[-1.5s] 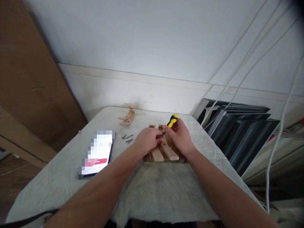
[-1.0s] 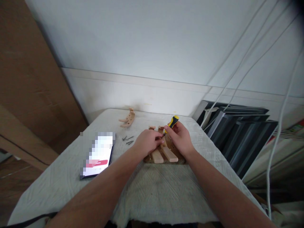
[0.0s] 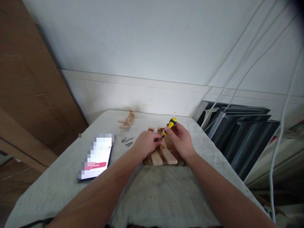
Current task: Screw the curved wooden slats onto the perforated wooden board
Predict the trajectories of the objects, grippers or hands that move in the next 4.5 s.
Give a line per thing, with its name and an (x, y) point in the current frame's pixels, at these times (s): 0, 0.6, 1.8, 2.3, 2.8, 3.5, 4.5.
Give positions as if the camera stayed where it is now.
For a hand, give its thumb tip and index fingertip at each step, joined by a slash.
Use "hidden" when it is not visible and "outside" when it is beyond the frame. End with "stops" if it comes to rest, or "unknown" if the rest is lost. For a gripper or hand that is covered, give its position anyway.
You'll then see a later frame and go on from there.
yellow and black screwdriver: (170, 126) (174, 130) (182, 131) (179, 131) (182, 130) (142, 138) (190, 126)
small dark metal screw: (161, 139) (161, 139) hidden (161, 139) (144, 125) hidden hidden
left hand: (162, 143)/(162, 144) (162, 143)/(162, 141) (160, 144)/(163, 140) (161, 144)/(162, 140) (150, 127)/(151, 128) (122, 145)/(127, 146) (161, 140)/(165, 142)
right hand: (165, 128)/(167, 128) (166, 130)/(167, 127) (170, 126)/(175, 134) (166, 128)/(172, 134) (169, 126)/(175, 133) (122, 140)/(135, 140) (175, 122)/(176, 123)

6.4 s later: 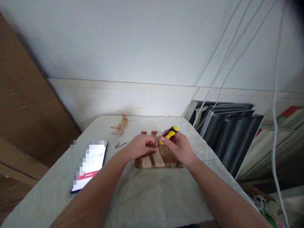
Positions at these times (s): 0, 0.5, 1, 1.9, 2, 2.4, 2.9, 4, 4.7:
yellow and black screwdriver: (169, 134) (168, 134) (166, 132) (163, 130) (163, 130) (164, 130) (161, 130) stops
right hand: (159, 138)/(161, 138) (160, 137)/(162, 137) (158, 134)/(160, 135) (157, 135)/(162, 133) (157, 134)/(162, 133) (158, 134)/(163, 133) (159, 134)/(157, 133) stops

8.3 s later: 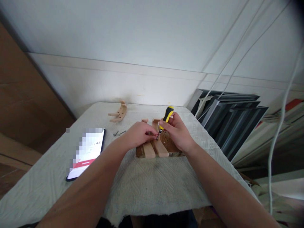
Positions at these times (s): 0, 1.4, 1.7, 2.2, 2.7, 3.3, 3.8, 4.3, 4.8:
yellow and black screwdriver: (166, 118) (165, 118) (162, 118) (164, 118) (168, 120) (163, 119) (166, 119) (164, 120) (154, 120)
right hand: (160, 122)/(165, 119) (158, 124)/(159, 123) (159, 125)/(161, 123) (161, 123)/(161, 120) (161, 123)/(161, 121) (162, 122)/(166, 122) (161, 124)/(163, 119) (162, 125)/(160, 123) (157, 128)/(154, 121)

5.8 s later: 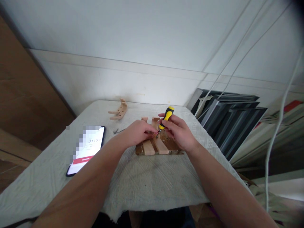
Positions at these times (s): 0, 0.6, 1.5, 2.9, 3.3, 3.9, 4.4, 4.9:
right hand: (162, 119)/(159, 116) (160, 122)/(162, 124) (161, 120)/(161, 120) (164, 119)/(162, 118) (159, 123)/(164, 120) (164, 123)/(161, 121) (160, 122)/(164, 122) (163, 117)/(167, 123)

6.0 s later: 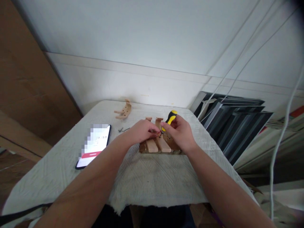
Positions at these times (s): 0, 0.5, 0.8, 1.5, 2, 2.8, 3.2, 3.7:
yellow and black screwdriver: (169, 120) (161, 122) (160, 121) (172, 124) (168, 122) (169, 121) (187, 119) (172, 126)
left hand: (156, 136)/(159, 137) (157, 135)/(156, 138) (156, 135)/(156, 138) (157, 135)/(159, 137) (157, 136)/(158, 138) (157, 136)/(160, 137) (157, 136)/(161, 135) (142, 137)/(149, 137)
right hand: (161, 123)/(167, 125) (166, 128)/(160, 120) (159, 127)/(160, 125) (165, 125)/(161, 125) (163, 125)/(158, 124) (160, 126)/(163, 125) (182, 113)/(182, 118) (172, 118)/(167, 122)

